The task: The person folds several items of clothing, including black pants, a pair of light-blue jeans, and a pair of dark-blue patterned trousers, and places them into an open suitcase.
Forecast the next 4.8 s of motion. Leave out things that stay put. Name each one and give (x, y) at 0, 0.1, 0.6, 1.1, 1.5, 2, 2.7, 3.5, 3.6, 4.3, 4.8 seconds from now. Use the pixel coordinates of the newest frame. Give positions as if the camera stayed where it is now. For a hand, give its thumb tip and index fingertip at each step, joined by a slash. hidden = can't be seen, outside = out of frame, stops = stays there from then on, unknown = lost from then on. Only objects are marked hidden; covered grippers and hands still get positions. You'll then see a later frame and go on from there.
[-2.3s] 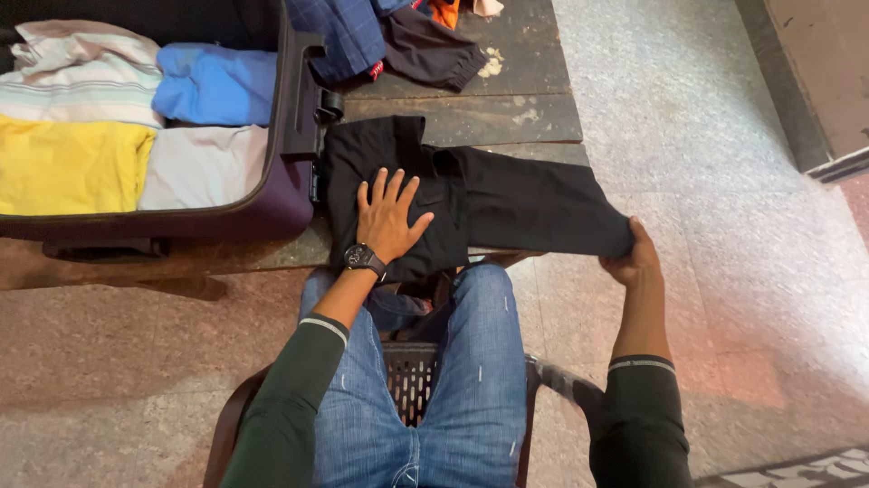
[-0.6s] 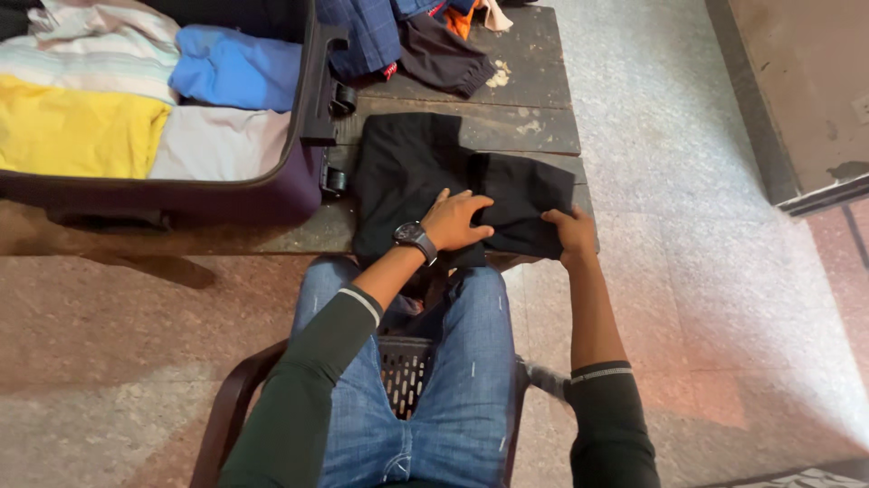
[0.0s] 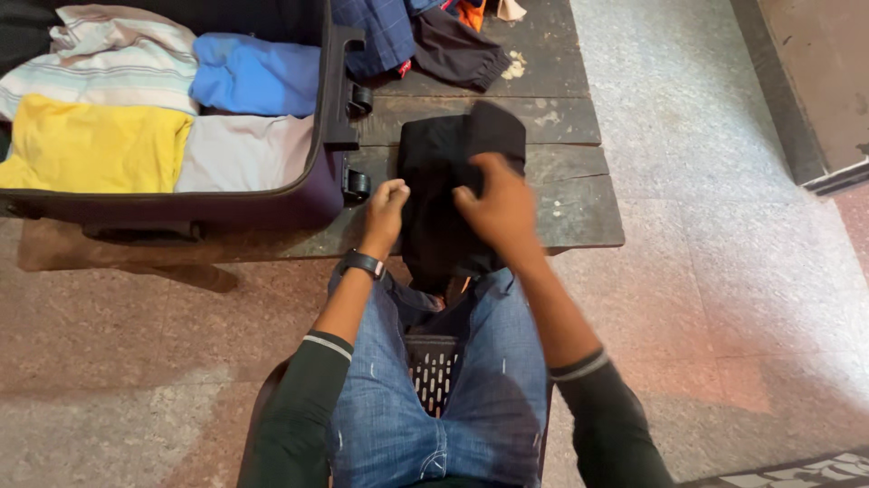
black pants: (455, 183) (463, 180) (466, 186) (496, 186) (503, 184) (461, 184) (455, 189) (447, 191) stops
left hand: (406, 188)/(402, 181) (393, 186)/(401, 184) (427, 171)/(412, 150) (489, 219)/(493, 144) (457, 232)/(496, 155) (449, 149)/(448, 121) (479, 167)/(488, 143) (488, 144)/(474, 133) (496, 150)/(473, 135) (480, 146)/(463, 137) (472, 171)/(464, 133)
right hand: (462, 195)/(480, 165) (424, 213)/(427, 191) (460, 222)/(473, 188) (637, 204)/(618, 175) (638, 176)/(624, 153) (400, 220)/(397, 195) (495, 212)/(493, 187) (496, 215)/(495, 210) (496, 213)/(500, 201) (475, 241)/(487, 201) (496, 229)/(495, 188)

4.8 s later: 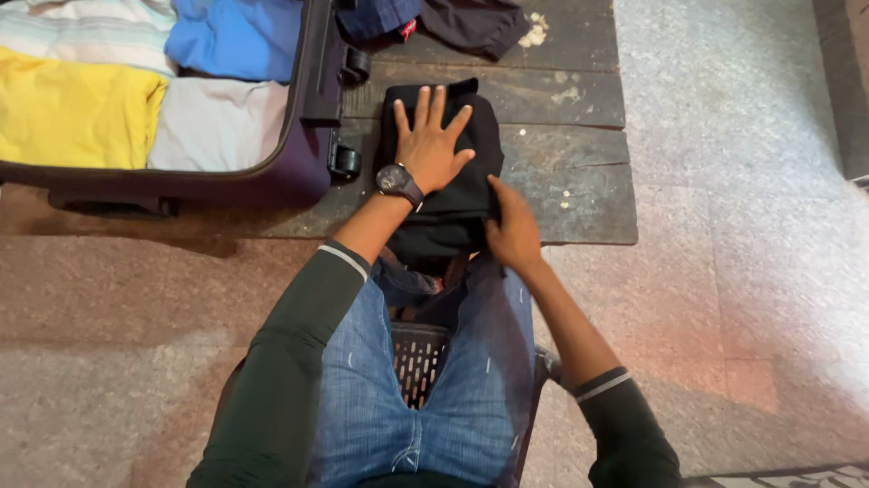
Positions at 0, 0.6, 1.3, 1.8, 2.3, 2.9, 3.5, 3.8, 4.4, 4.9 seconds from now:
black pants: (440, 174) (439, 178) (441, 189) (406, 160) (230, 20) (229, 41) (252, 46) (209, 35) (228, 46) (229, 48)
left hand: (473, 154)/(466, 110) (462, 154)/(450, 117) (429, 178)/(395, 166) (384, 120)/(398, 115) outside (172, 34)/(178, 43) (236, 62)/(185, 1) (315, 90)/(311, 25) (294, 58)/outside (278, 33)/outside
right hand: (493, 220)/(495, 175) (458, 219)/(478, 174) (467, 225)/(485, 191) (533, 199)/(535, 186) (528, 201)/(534, 189) (518, 205)/(522, 194) (520, 206)/(522, 196) (517, 208)/(516, 200) (518, 211)/(514, 208) (440, 185)/(444, 160)

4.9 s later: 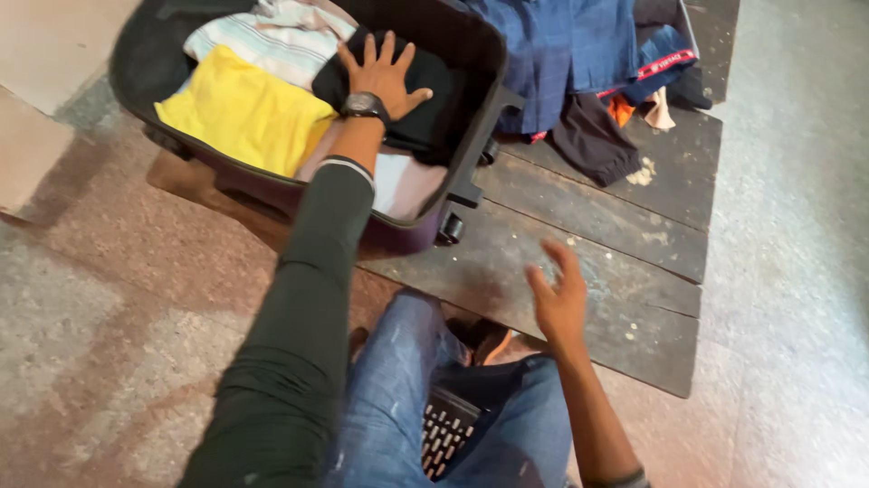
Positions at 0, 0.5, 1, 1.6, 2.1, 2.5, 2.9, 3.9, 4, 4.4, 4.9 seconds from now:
black pants: (391, 95) (394, 89) (398, 88) (397, 86) (391, 79) (395, 88) (387, 74) (394, 65) stops
dark-blue patterned trousers: (570, 47) (570, 47) (570, 47) (570, 47) (570, 47) (570, 47) (570, 47) (570, 47) (570, 47) (568, 31) (608, 69)
left hand: (430, 91)/(410, 38) (423, 94)/(390, 43) (433, 87)/(396, 32) (430, 83)/(394, 29) (408, 61)/(384, 20) (420, 81)/(392, 41) (458, 84)/(452, 44) unknown
right hand: (533, 264)/(542, 243) (420, 153)/(444, 126) (423, 152)/(436, 140) (431, 130)/(431, 123) (514, 237)/(530, 213) (516, 253)/(536, 225) (514, 247)/(535, 222) (512, 246)/(534, 219) (510, 245)/(532, 218) (514, 243)/(535, 217) (508, 257)/(530, 231)

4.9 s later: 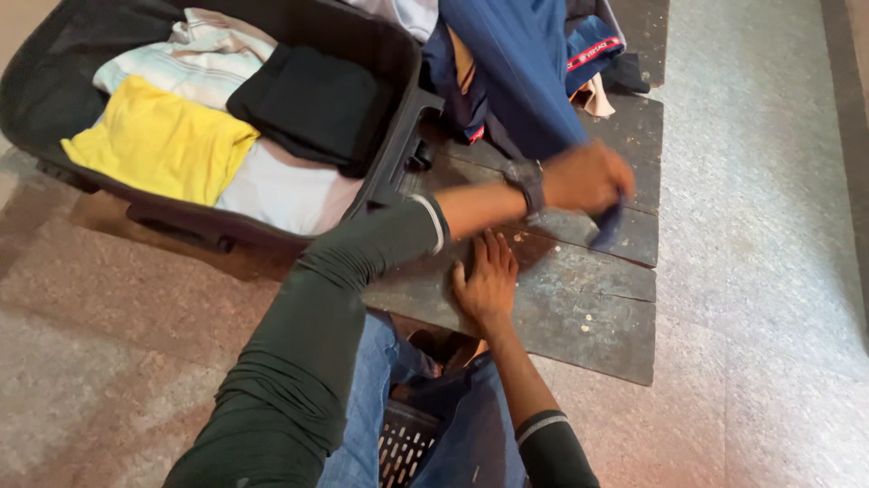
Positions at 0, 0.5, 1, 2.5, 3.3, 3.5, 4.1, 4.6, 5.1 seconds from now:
light-blue jeans: (401, 14) (401, 14) (449, 6) (436, 401) (438, 361) (446, 354) (464, 380) (545, 353) outside
dark-blue patterned trousers: (523, 75) (515, 161) (515, 161) (515, 161) (511, 41) (472, 119) stops
left hand: (619, 195)/(628, 198) (551, 40)/(548, 25) (584, 36)/(582, 32) (322, 379)/(339, 368) (349, 404)/(356, 383) (360, 392)/(365, 373) (340, 393)/(338, 382) (419, 273)/(429, 261) unknown
right hand: (458, 264)/(479, 236) (466, 266)/(489, 240) (463, 268)/(492, 242) (510, 448)/(491, 428) (584, 34)/(595, 15) (548, 135)/(566, 95) (645, 285)/(703, 268) (654, 402)/(658, 358) outside

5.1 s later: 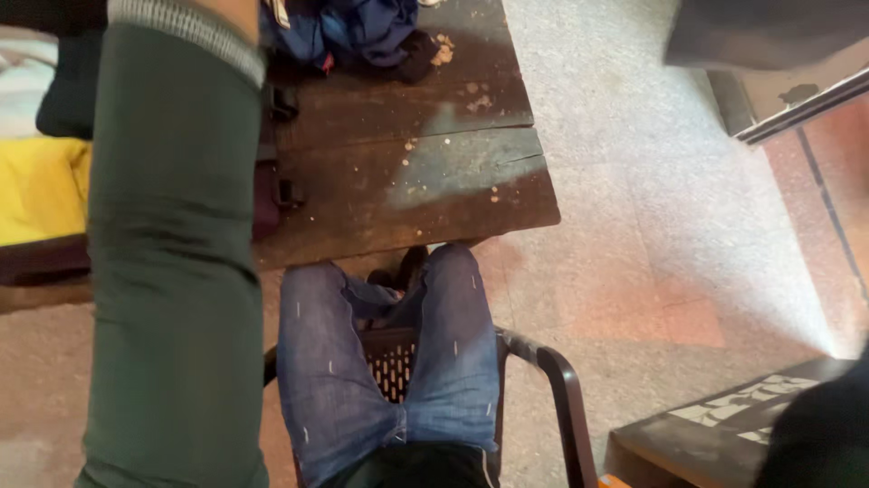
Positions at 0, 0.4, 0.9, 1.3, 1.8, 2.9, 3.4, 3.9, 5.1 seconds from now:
light-blue jeans: (760, 30) (427, 142) (434, 162) (431, 167) (425, 165) (424, 169) (434, 160) (444, 173) (415, 119)
right hand: (693, 117)/(712, 87) (433, 255)/(424, 232) (461, 259)/(457, 237) (533, 200)/(565, 194) (584, 204)/(583, 203) (597, 210)/(577, 211) (579, 211)/(573, 214) (585, 221)/(579, 221) (585, 216)/(575, 227)

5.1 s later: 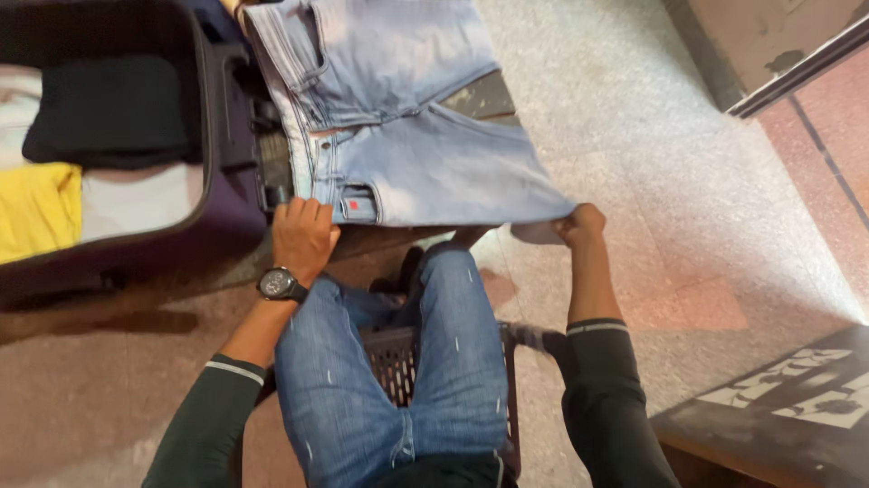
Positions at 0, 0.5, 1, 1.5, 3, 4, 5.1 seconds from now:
light-blue jeans: (394, 119) (399, 137) (416, 167) (411, 164) (409, 145) stops
left hand: (332, 226)/(328, 218) (328, 261)/(322, 250) (357, 296)/(349, 284) (356, 269)/(347, 248) (366, 216)/(354, 225) (366, 217)/(353, 227) (360, 223)/(346, 213)
right hand: (574, 198)/(566, 210) (590, 193)/(573, 185) (625, 197)/(617, 186) (628, 191)/(619, 173) (496, 174)/(513, 162) (491, 184)/(511, 162) (539, 180)/(548, 166)

